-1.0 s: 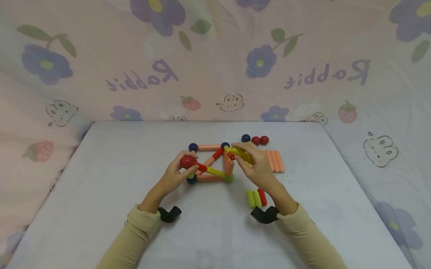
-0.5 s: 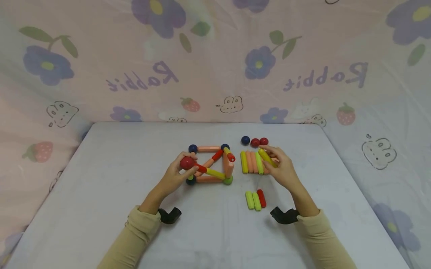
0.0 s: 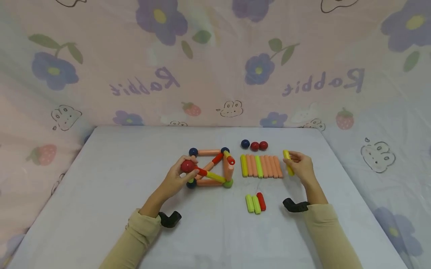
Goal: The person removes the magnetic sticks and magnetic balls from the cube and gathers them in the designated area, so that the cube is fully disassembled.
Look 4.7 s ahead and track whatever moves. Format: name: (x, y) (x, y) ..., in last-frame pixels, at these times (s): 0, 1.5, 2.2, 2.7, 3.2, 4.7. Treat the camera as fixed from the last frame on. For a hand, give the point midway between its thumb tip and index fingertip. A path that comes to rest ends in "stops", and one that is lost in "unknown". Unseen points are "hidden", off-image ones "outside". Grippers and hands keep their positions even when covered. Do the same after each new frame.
long peach magnetic stick: (230, 173) (230, 173) (229, 174) (229, 174) (233, 175) (296, 166)
right hand: (289, 158) (270, 163) (231, 179) (228, 182) (229, 183) (299, 174)

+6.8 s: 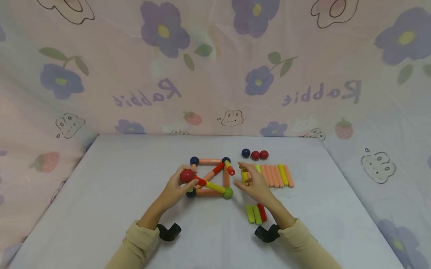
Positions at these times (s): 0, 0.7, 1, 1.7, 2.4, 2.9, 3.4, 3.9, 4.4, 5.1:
short red magnetic stick: (231, 170) (234, 169) (235, 170) (248, 183) (278, 210) (273, 211) (270, 211) (266, 215) stops
right hand: (238, 175) (232, 170) (233, 174) (247, 186) (277, 208) (272, 215) (267, 215) (263, 217) (250, 190) (232, 170)

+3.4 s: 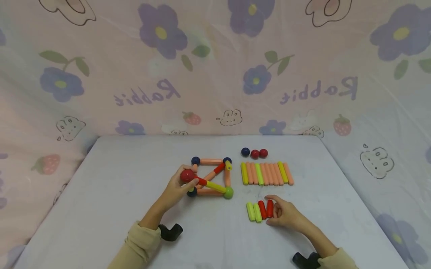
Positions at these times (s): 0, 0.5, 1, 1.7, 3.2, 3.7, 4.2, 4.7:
long yellow magnetic stick: (228, 166) (228, 166) (228, 166) (229, 165) (229, 161) (229, 160) (233, 158) (247, 158)
right hand: (268, 213) (264, 214) (250, 188) (232, 169) (227, 164) (227, 163) (230, 162) (246, 161)

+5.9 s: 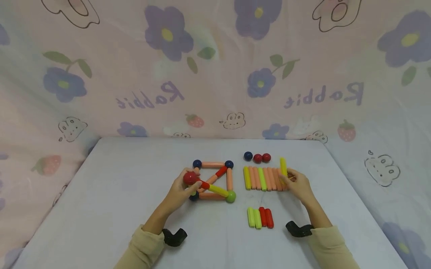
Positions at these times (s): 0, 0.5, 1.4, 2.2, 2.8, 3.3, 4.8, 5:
long yellow magnetic stick: (284, 169) (299, 174) (296, 179) stops
right hand: (286, 174) (302, 178) (302, 181) (281, 182) (247, 188) (220, 185) (190, 179) (191, 180)

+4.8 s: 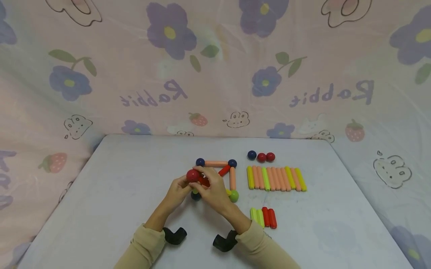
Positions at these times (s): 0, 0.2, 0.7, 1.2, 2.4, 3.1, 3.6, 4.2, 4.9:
red magnetic ball: (193, 176) (193, 176) (197, 172) (210, 172) (262, 165) (279, 154) stops
right hand: (192, 177) (193, 179) (196, 173) (209, 173) (263, 165) (281, 155) (282, 156) (282, 158) (286, 154)

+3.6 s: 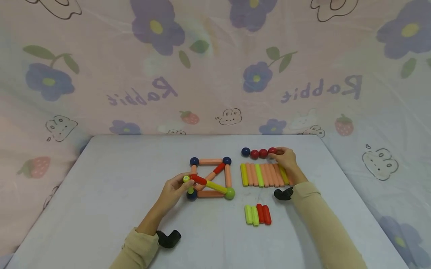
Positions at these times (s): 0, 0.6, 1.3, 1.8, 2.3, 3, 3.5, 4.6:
left hand: (196, 179) (196, 178) (195, 179) (196, 191) (195, 196) stops
right hand: (275, 152) (275, 154) (279, 150) (279, 151) (259, 165) (222, 183) (202, 183) (202, 179)

